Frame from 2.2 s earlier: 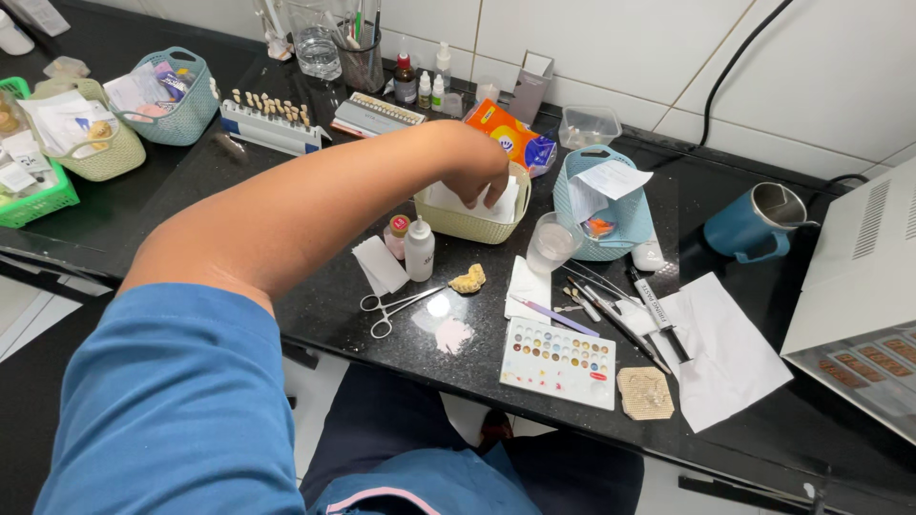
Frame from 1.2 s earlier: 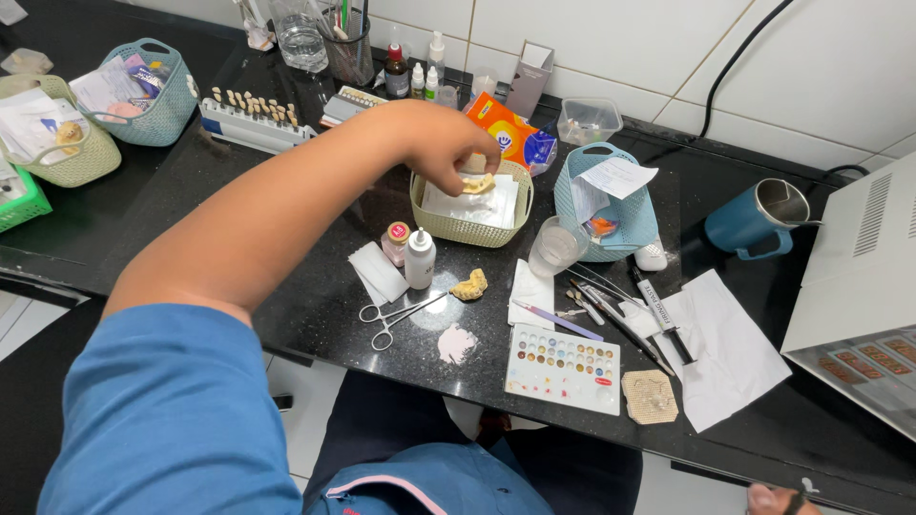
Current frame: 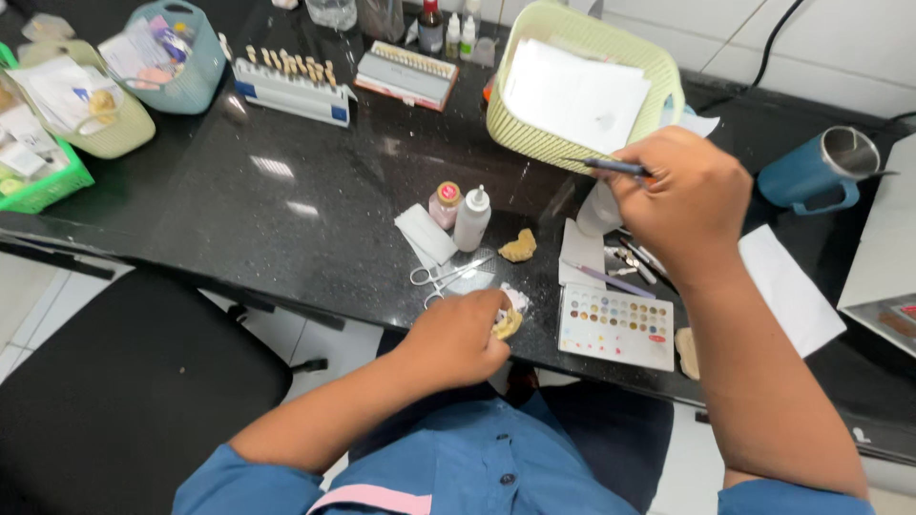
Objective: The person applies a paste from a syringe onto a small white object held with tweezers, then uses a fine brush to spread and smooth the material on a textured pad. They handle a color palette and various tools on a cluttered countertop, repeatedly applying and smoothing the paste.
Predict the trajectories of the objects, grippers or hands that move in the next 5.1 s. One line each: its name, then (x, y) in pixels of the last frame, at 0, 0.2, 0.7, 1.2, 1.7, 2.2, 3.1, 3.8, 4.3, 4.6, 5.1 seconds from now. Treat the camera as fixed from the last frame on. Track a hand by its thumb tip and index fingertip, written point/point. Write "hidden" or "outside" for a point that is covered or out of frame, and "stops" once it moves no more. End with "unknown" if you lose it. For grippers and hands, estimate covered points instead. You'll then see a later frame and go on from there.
pale green woven basket: (584, 92) (646, 145) (629, 317) (572, 323) (438, 378) (441, 366) (538, 353) (543, 355) (406, 333) (306, 228) (303, 198)
curved yellow dental model: (507, 322) (492, 302) (474, 298) stops
blue-handled pointed tool: (613, 166) (684, 245) (654, 435) (596, 445) (726, 315) (679, 257) (661, 293) stops
small white dental crown: hidden hidden hidden hidden hidden hidden hidden hidden (657, 405) (619, 356) (616, 338)
stack of white paper slips: (575, 96) (639, 152) (616, 304) (567, 318) (447, 368) (456, 359) (520, 342) (518, 342) (418, 330) (317, 229) (315, 199)
left hand: (492, 338)/(499, 310) (484, 320)/(483, 287) (474, 324)/(464, 275) (498, 341)/(497, 257) (369, 385)/(393, 321) (367, 378)/(400, 329) (483, 371)/(490, 303) (478, 363)/(487, 307) (323, 330)/(364, 292) (245, 263)/(288, 250) (292, 268)/(235, 242)
right hand: (609, 164)/(612, 169) (681, 234)/(677, 224) (671, 387)/(668, 368) (594, 408)/(604, 389) (730, 354)/(729, 334) (703, 265)/(700, 257) (564, 393)/(556, 382) (551, 400)/(552, 393) (648, 407)/(665, 397) (622, 366)/(634, 350) (623, 342)/(622, 332)

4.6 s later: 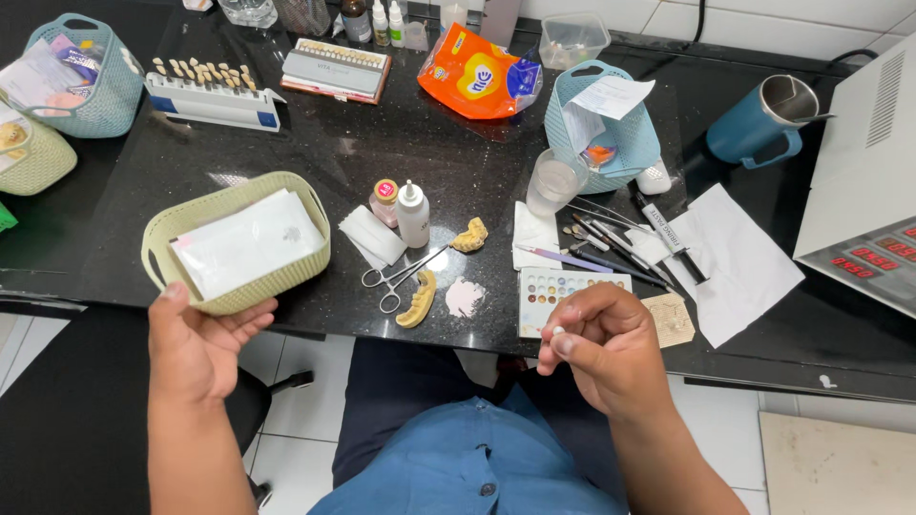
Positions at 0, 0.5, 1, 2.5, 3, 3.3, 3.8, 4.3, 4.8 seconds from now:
pale green woven basket: (236, 243) (233, 213) stops
small white dental crown: (558, 332) (561, 314) (574, 315) (509, 355) (513, 357) (502, 347) (347, 313) (344, 327) (348, 335)
ring-handled steel forceps: (398, 280) (398, 280) (401, 258) (386, 272) (386, 272) (386, 272) (386, 272) (357, 272) (361, 275)
stack of white paper slips: (249, 243) (247, 212) stops
left hand: (175, 288)/(226, 268) (221, 287)/(155, 267) (390, 292)/(387, 260) (504, 369)/(495, 350) (507, 370)/(510, 343) (495, 355)/(495, 342) (341, 317)/(333, 316) (334, 341)/(331, 334) (343, 349)/(334, 336)
right hand: (562, 341)/(572, 324) (569, 317)/(567, 307) (582, 320)/(581, 308) (527, 352)/(536, 332) (533, 354)/(544, 338) (535, 354)/(540, 337) (421, 309)/(420, 301) (374, 288)/(382, 269) (381, 284)/(388, 275)

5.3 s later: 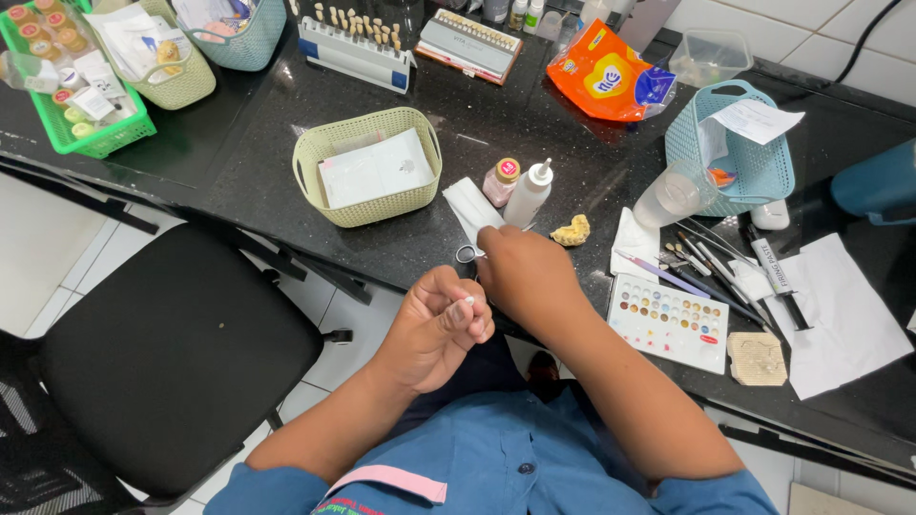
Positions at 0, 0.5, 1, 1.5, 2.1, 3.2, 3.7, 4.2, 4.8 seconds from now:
small white dental crown: (469, 300) (468, 313) (538, 329) (567, 325) (621, 323) (652, 324) (662, 338) (674, 347) (676, 352)
curved metal tweezers: (716, 239) (716, 239) (716, 239) (716, 239) (817, 335) (686, 378) (688, 375) (689, 378) (687, 385)
ring-handled steel forceps: (472, 255) (494, 266) stops
left hand: (458, 306)/(456, 305) (465, 319)/(458, 312) (537, 336)/(527, 327) (563, 332)/(550, 322) (613, 327)/(605, 318) (645, 329)/(639, 319) (655, 349)/(645, 333) (667, 361)/(657, 346) (668, 366)/(663, 344)
right hand: (483, 265)/(491, 253) (746, 409)/(745, 391) (816, 306)/(818, 296) (734, 265)/(752, 255) (858, 339)/(806, 336) (693, 403)/(685, 373) (698, 393)/(708, 373) (698, 395)/(706, 372) (686, 399)/(695, 372)

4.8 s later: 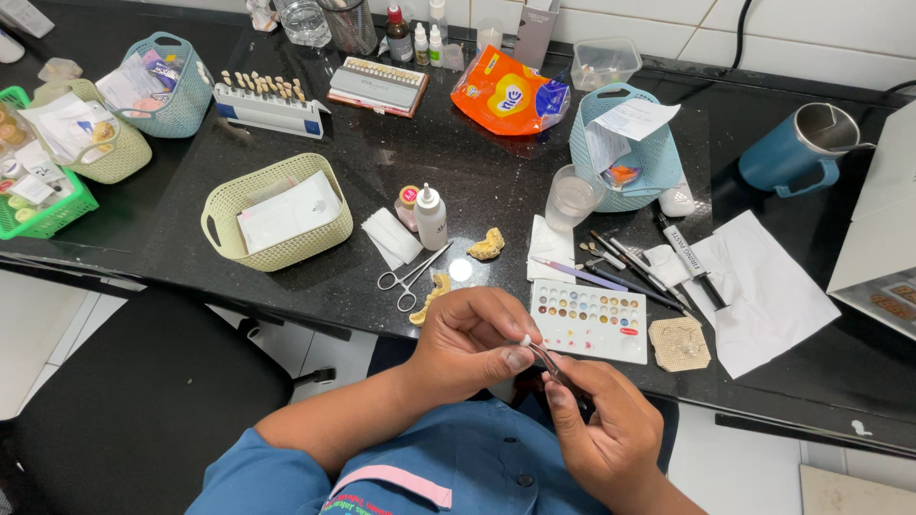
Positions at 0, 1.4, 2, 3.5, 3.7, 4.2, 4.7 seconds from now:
small white dental crown: (525, 340) (530, 344) (535, 341) (513, 330) (484, 336) (479, 376) (482, 376)
curved metal tweezers: (555, 370) (550, 367) (551, 365) (544, 381) (590, 404) (571, 439) (555, 424)
left hand: (520, 354)/(513, 335) (524, 358)/(526, 334) (528, 357)/(530, 334) (505, 337)/(518, 326) (475, 346)/(489, 336) (471, 381)/(485, 376) (479, 380)/(490, 374)
right hand: (552, 384)/(558, 358) (542, 379)/(550, 354) (542, 378)/(547, 357) (544, 404)/(543, 386) (586, 426)/(579, 402) (571, 462)/(560, 450) (558, 450)/(544, 429)

